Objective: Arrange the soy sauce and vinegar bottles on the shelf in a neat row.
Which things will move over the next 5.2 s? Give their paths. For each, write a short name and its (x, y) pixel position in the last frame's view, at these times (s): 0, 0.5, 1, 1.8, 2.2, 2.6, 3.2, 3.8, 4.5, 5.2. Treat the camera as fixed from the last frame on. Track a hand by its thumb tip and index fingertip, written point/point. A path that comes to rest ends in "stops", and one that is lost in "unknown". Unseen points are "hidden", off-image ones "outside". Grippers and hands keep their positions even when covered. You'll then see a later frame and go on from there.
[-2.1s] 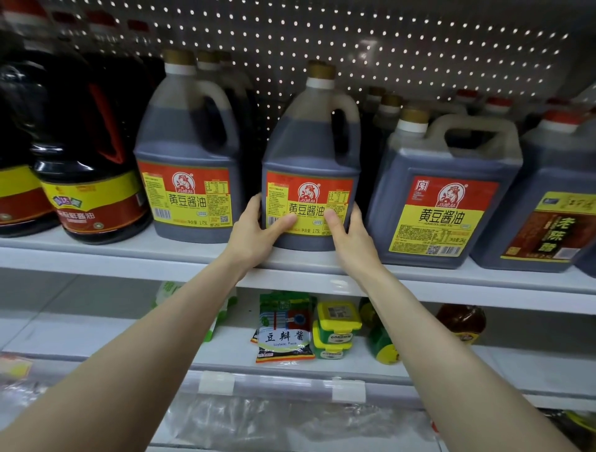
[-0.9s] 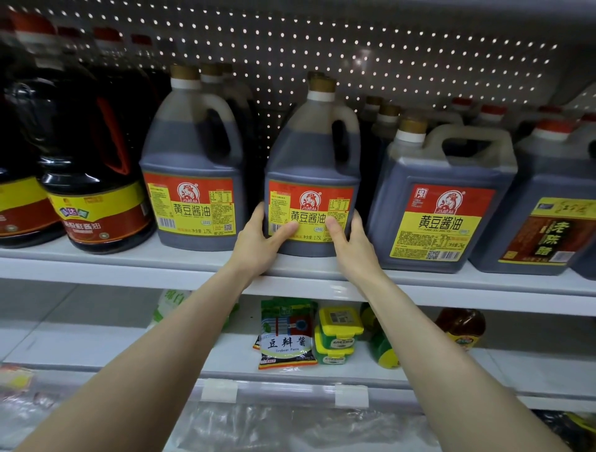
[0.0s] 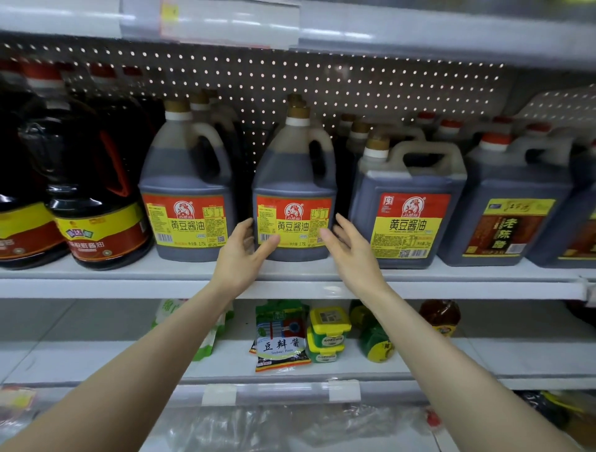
square soy sauce jug with gold cap: (407, 207) (407, 207) (409, 206) (397, 202) (395, 200) (396, 200) (395, 200) (397, 200) stops
left hand: (279, 234)/(254, 215) (339, 223)/(315, 202) (408, 229)/(354, 206) (388, 228)/(360, 207) (384, 225)/(358, 207) (383, 225)/(356, 205) (381, 226)/(355, 205) (389, 226)/(354, 207) (410, 244)/(359, 218) (498, 246)/(447, 224)
right hand: (321, 229)/(337, 210) (404, 222)/(411, 201) (432, 227)/(441, 207) (418, 221)/(425, 205) (415, 219)/(422, 204) (415, 220)/(421, 204) (415, 219)/(420, 203) (419, 219)/(420, 205) (455, 232)/(457, 214) (556, 236)/(553, 220)

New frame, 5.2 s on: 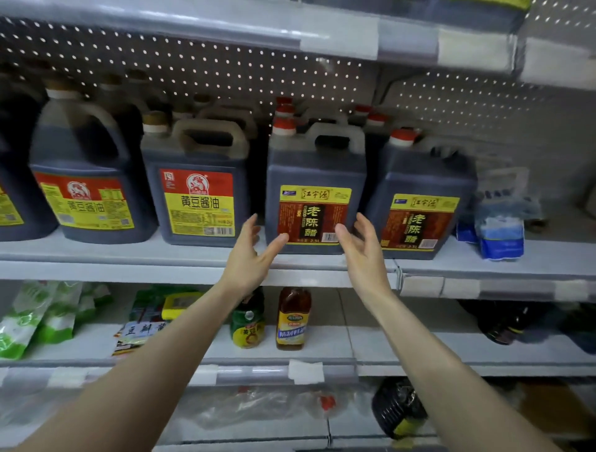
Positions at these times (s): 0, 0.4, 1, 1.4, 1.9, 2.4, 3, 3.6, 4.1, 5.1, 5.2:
square vinegar jug with red cap: (418, 199) (418, 199) (418, 199) (418, 199) (418, 199) (418, 199) (418, 199) (418, 199) (405, 199) (399, 194) (399, 193)
left hand: (285, 234)/(257, 210) (297, 216)/(280, 198) (290, 215)/(279, 196) (289, 211)/(277, 194) (289, 211)/(278, 194) (290, 211)/(276, 195) (288, 226)/(268, 210) (374, 231)/(347, 215) (404, 223)/(380, 204) (390, 215)/(377, 202) (390, 215)/(377, 202)
right hand: (337, 224)/(355, 209) (333, 211)/(350, 197) (331, 211)/(347, 199) (329, 208)/(347, 198) (331, 208)/(349, 198) (330, 209)/(346, 199) (355, 223)/(363, 211) (439, 227)/(442, 219) (440, 213)/(442, 202) (431, 210)/(425, 197) (431, 210)/(425, 197)

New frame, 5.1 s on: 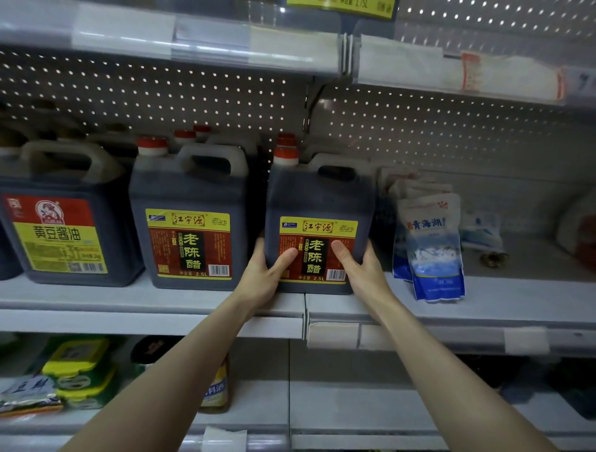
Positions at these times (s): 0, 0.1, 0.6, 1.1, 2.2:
left hand: (293, 247)/(283, 233) (293, 247)/(283, 232) (293, 244)/(283, 231) (292, 245)/(282, 232) (286, 244)/(266, 224)
right hand: (333, 241)/(343, 227) (334, 241)/(342, 227) (333, 239)/(342, 226) (333, 239)/(345, 229) (349, 222)/(375, 203)

